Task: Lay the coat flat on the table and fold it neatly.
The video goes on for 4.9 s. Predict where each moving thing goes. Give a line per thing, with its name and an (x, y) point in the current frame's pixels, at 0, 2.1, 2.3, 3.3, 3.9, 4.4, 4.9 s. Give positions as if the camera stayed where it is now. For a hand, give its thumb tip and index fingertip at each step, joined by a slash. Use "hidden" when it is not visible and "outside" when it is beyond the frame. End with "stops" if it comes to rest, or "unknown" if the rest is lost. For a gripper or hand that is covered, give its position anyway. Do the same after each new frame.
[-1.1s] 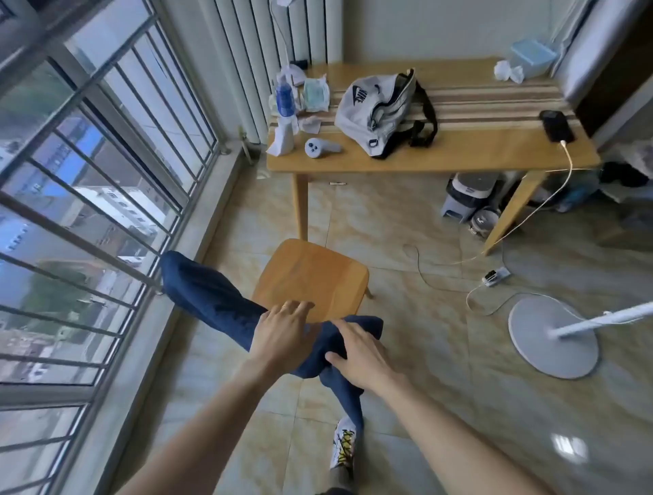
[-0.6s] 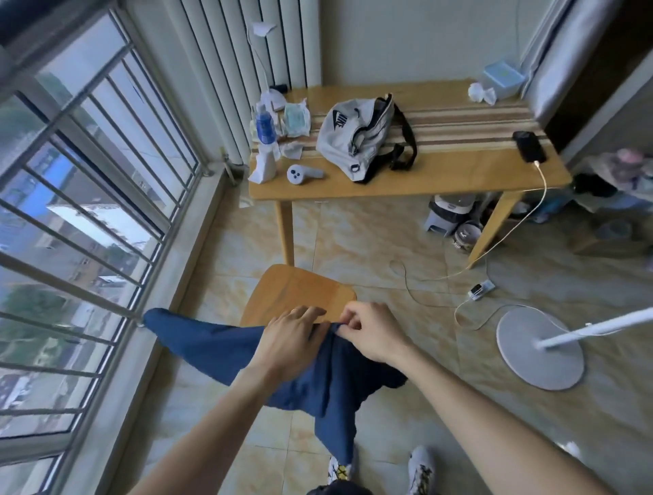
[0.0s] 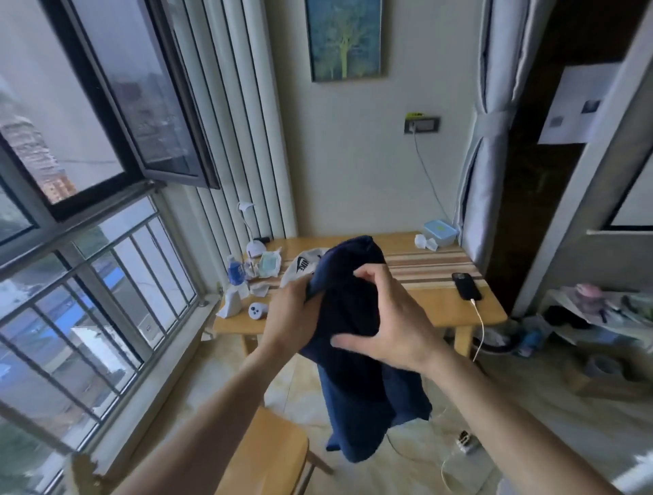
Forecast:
navy blue coat with yellow zippers: (357, 342) hidden (390, 186) (370, 264) (375, 284) (390, 240) (379, 283)

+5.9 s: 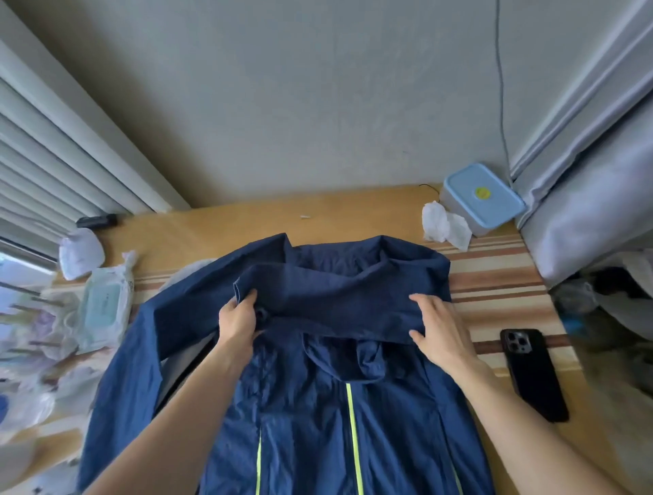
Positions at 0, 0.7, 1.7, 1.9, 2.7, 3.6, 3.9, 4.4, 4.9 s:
navy blue coat with yellow zippers: (337, 378) (329, 367) (322, 367) (334, 370) (346, 376) (339, 402) (355, 447) (370, 415) (367, 343)
left hand: (254, 290)/(261, 292) (165, 350)/(120, 345) (241, 288)/(242, 278) (270, 333)/(265, 293) (279, 336)/(270, 305) outside outside (195, 476)/(203, 473) (272, 358)/(234, 346)
right hand: (410, 334)/(416, 300) (306, 331)/(308, 303) (364, 281)/(371, 277) (388, 316)/(424, 298) (393, 334)/(402, 304) outside outside (571, 445)/(553, 425) (393, 346)/(394, 321)

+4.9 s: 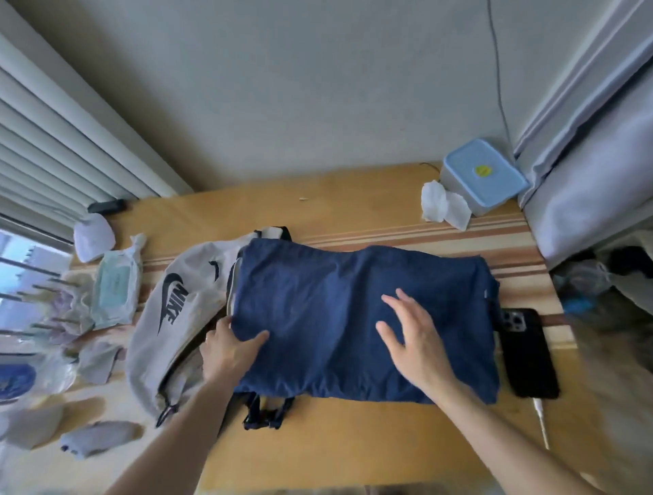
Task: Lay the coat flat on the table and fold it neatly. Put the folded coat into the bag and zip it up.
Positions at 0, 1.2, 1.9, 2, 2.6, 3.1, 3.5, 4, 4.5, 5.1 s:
navy blue coat with yellow zippers: (362, 322) (414, 325) (404, 347) (397, 348) (422, 343) (435, 335) (424, 345) (259, 322) (214, 315) (215, 333)
light gray Nike waist bag: (186, 318) (186, 318) (186, 318) (186, 318) (186, 318) (186, 318) (186, 318) (201, 323) (202, 329) (189, 329)
left hand: (268, 333)/(234, 323) (376, 346)/(388, 327) (359, 330)/(351, 357) (353, 330)/(342, 353) (389, 330)/(381, 343) (442, 372)/(449, 349) (407, 352)/(401, 344) (188, 317)/(197, 327) (118, 354)/(140, 299) (148, 359)/(169, 319)
right hand: (382, 323)/(385, 299) (429, 361)/(422, 336) (451, 392)/(440, 358) (435, 359)/(448, 364) (394, 327)/(381, 337) (446, 350)/(441, 324) (434, 345)/(433, 317) (252, 322)/(274, 294) (195, 308)/(221, 294) (190, 347)/(207, 316)

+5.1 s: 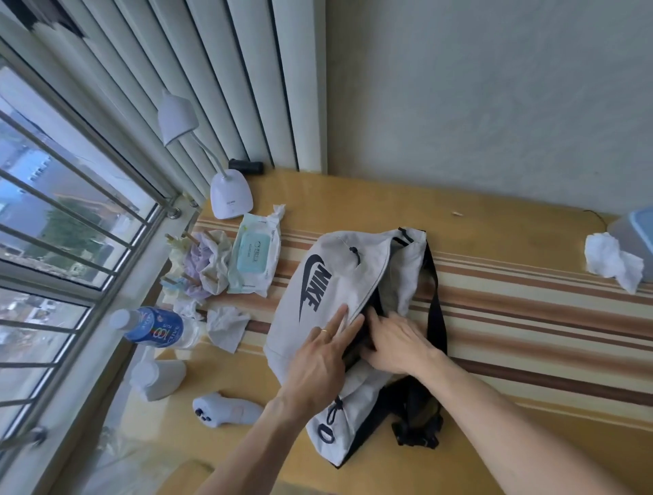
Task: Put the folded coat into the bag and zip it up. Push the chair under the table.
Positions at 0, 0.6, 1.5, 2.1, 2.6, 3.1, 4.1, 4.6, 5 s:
wooden chair: (189, 480) (189, 480) (189, 480) (189, 480) (189, 480) (189, 480) outside outside outside
left hand: (335, 350)/(357, 312) (343, 399)/(321, 382) (328, 400)/(319, 387) (311, 415)/(302, 417) (314, 405)/(309, 410) outside outside outside outside
right hand: (359, 344)/(368, 314) (370, 354)/(379, 353) (336, 395)/(338, 402) (407, 239)/(414, 235) (406, 290)/(403, 293) outside outside outside outside

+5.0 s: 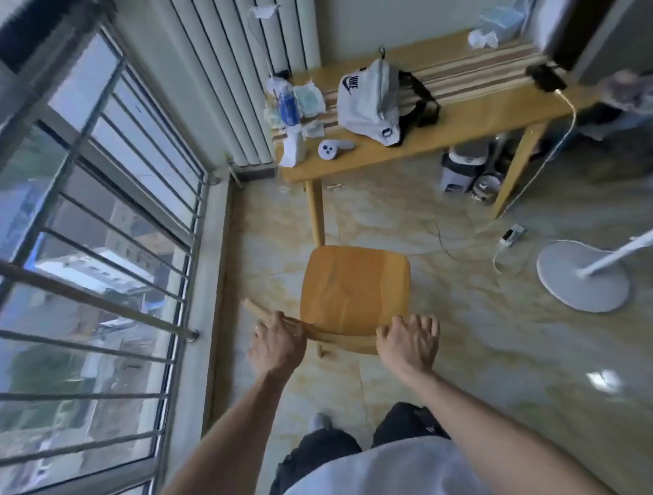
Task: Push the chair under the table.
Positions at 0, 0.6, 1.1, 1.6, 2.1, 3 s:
wooden chair: (349, 304) (342, 303) (351, 274) (364, 217) (390, 174) (412, 173)
left hand: (299, 325)/(284, 320) (285, 319)/(285, 318) (292, 277)/(290, 276) (320, 177)/(316, 181) (356, 140)/(355, 137) (388, 134)/(371, 145)
right hand: (383, 327)/(393, 336) (394, 331)/(416, 340) (386, 289)/(390, 284) (404, 176)/(408, 175) (432, 135)/(434, 135) (456, 122)/(457, 119)

